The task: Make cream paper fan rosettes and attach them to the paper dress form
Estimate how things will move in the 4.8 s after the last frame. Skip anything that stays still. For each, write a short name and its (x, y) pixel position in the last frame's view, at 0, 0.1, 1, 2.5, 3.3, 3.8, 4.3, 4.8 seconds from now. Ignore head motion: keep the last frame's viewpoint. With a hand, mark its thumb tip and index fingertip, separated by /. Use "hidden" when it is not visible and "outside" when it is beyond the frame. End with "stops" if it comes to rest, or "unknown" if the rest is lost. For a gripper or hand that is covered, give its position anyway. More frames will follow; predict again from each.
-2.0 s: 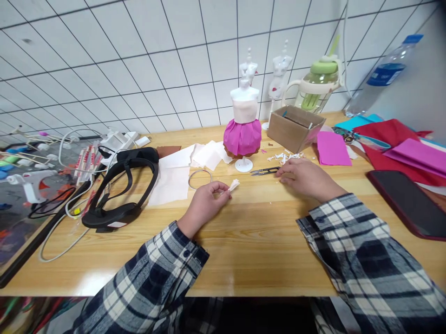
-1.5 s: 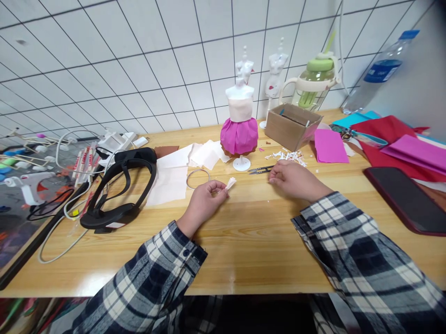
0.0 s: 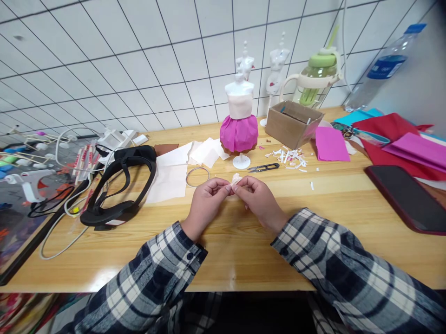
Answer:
small pleated cream paper piece: (236, 180) (234, 179) (248, 214) (234, 184) (231, 186) (235, 191) (234, 194) (234, 197)
left hand: (234, 186)/(231, 188) (232, 185)/(230, 186) (236, 209)/(245, 213) (234, 189)/(236, 193) (235, 188)/(235, 187) (237, 191)/(232, 173) (236, 195)/(232, 172) (237, 196)/(228, 171)
right hand: (231, 186)/(236, 192) (231, 186)/(235, 190) (248, 202)/(244, 205) (235, 189)/(236, 189) (234, 189)/(236, 190) (234, 193)/(234, 194) (234, 195)/(235, 195) (233, 198)/(235, 197)

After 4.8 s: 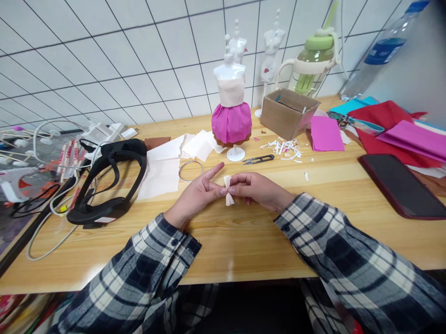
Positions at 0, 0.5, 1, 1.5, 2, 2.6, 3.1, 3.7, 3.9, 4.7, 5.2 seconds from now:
small pleated cream paper piece: (228, 190) (227, 181) (225, 179) (223, 181) (229, 185) (228, 188) (223, 186) (228, 187) (228, 187) (225, 185) (219, 178)
black thread snips: (259, 160) (259, 160) (259, 160) (259, 160) (259, 160) (259, 160) (259, 160) (259, 160) (259, 160) (254, 166) (247, 166)
left hand: (230, 189)/(221, 164) (230, 187)/(226, 185) (231, 186)/(231, 181) (229, 182)/(230, 186) (232, 188)/(230, 186) (227, 191)/(219, 188) (230, 193)/(225, 175) (226, 189)/(228, 190) (227, 189)/(227, 190) (226, 185)/(226, 189) (222, 179)/(222, 181)
right hand: (225, 191)/(228, 190) (227, 181)/(233, 179) (228, 179)/(232, 180) (227, 181)/(231, 179) (227, 183)/(229, 175) (223, 196)/(221, 182) (233, 184)/(233, 184) (227, 189)/(225, 180) (226, 188)/(228, 188) (258, 168)/(265, 169) (256, 173)/(249, 170)

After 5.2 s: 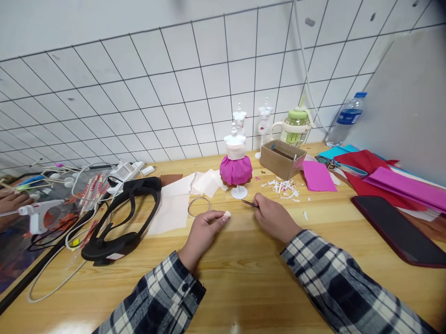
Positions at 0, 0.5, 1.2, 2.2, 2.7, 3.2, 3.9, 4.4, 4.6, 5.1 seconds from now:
small pleated cream paper piece: (226, 215) (224, 214) (229, 216) (229, 217) (231, 216) (232, 221) (232, 222) (234, 220) (233, 226) (234, 225)
black thread snips: (252, 204) (232, 218) (233, 218) (232, 219) (237, 209) (242, 214) (249, 209) (249, 212) (246, 218) (245, 218)
left hand: (229, 217)/(230, 218) (227, 215)/(227, 215) (232, 220)/(232, 220) (233, 220)/(235, 224) (234, 218)/(237, 216) (226, 215)/(224, 211) (232, 223)/(232, 221) (233, 228)/(237, 214) (233, 225)/(237, 223) (233, 225)/(236, 225)
right hand: (260, 211)/(254, 208) (234, 222)/(235, 228) (234, 221)/(235, 227) (232, 221)/(237, 231) (236, 214)/(233, 215) (230, 220)/(234, 222) (236, 214)/(240, 217) (238, 219)/(241, 220) (234, 224)/(241, 227) (234, 224)/(239, 226)

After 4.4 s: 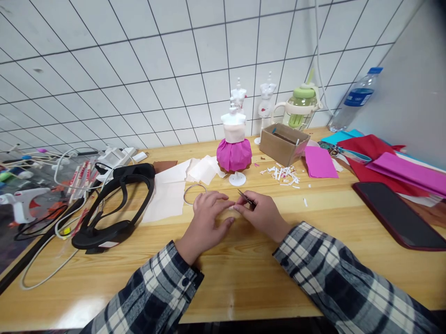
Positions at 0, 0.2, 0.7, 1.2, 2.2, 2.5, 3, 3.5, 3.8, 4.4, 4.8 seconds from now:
small pleated cream paper piece: (231, 208) (230, 214) (231, 213) (221, 198) (226, 201) (228, 202) (230, 204) stops
black thread snips: (247, 199) (244, 205) (244, 205) (231, 203) (231, 204) (232, 204) hidden hidden hidden (238, 197) (256, 194)
left hand: (231, 216)/(235, 202) (230, 213)/(234, 210) (231, 212)/(233, 212) (224, 199)/(224, 202) (230, 204)/(229, 205) (230, 205)/(230, 205) (232, 207)/(232, 207) (233, 208)/(233, 208) (233, 208)/(232, 209) (231, 205)/(229, 204) (236, 214)/(233, 200)
right hand: (235, 207)/(239, 208) (231, 211)/(238, 215) (232, 212)/(237, 213) (234, 206)/(236, 213) (234, 207)/(236, 214) (233, 207)/(236, 213) (232, 207)/(234, 213) (232, 208)/(238, 216) (232, 208)/(237, 215) (238, 199)/(240, 204) (245, 197)/(244, 190)

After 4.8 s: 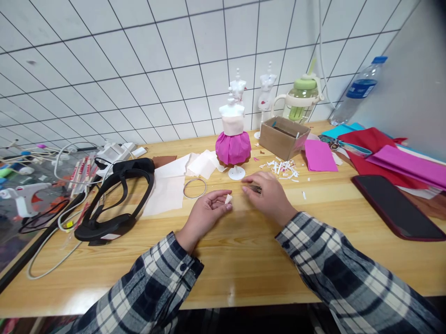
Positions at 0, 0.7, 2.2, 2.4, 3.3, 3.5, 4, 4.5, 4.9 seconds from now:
small pleated cream paper piece: (228, 199) (226, 197) (233, 208) (233, 209) (236, 212) stops
black thread snips: (254, 187) (267, 194) stops
left hand: (235, 207)/(231, 193) (225, 193)/(219, 195) (228, 210)/(230, 210) (227, 210)/(230, 211) (234, 211)/(233, 209) (236, 213)/(234, 208) (232, 211)/(234, 209) (230, 208)/(233, 212) (231, 209)/(232, 213)
right hand: (244, 191)/(242, 183) (231, 203)/(234, 196) (240, 207)/(238, 207) (239, 209)/(238, 207) (240, 207)/(239, 209) (241, 206)/(240, 209) (241, 206)/(242, 209) (241, 208)/(240, 209) (238, 209)/(239, 209)

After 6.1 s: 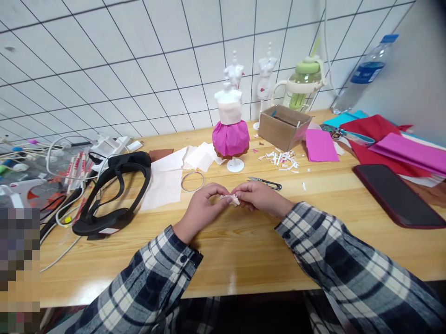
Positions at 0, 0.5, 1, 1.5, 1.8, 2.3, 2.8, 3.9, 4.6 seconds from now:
small pleated cream paper piece: (233, 199) (225, 193) (220, 189) (224, 190) (226, 192) (226, 195) (227, 191) (231, 195) (226, 194)
left hand: (232, 198)/(229, 197) (230, 192)/(224, 185) (225, 186)/(217, 179) (233, 196)/(225, 179) (231, 192)/(231, 191) (231, 195)/(231, 195) (233, 195)/(230, 194) stops
right hand: (234, 195)/(231, 198) (231, 191)/(230, 179) (226, 193)/(228, 184) (233, 193)/(232, 179) (235, 194)/(232, 180) (231, 194)/(230, 182) (232, 191)/(231, 179) (231, 191)/(234, 190) (230, 190)/(232, 191)

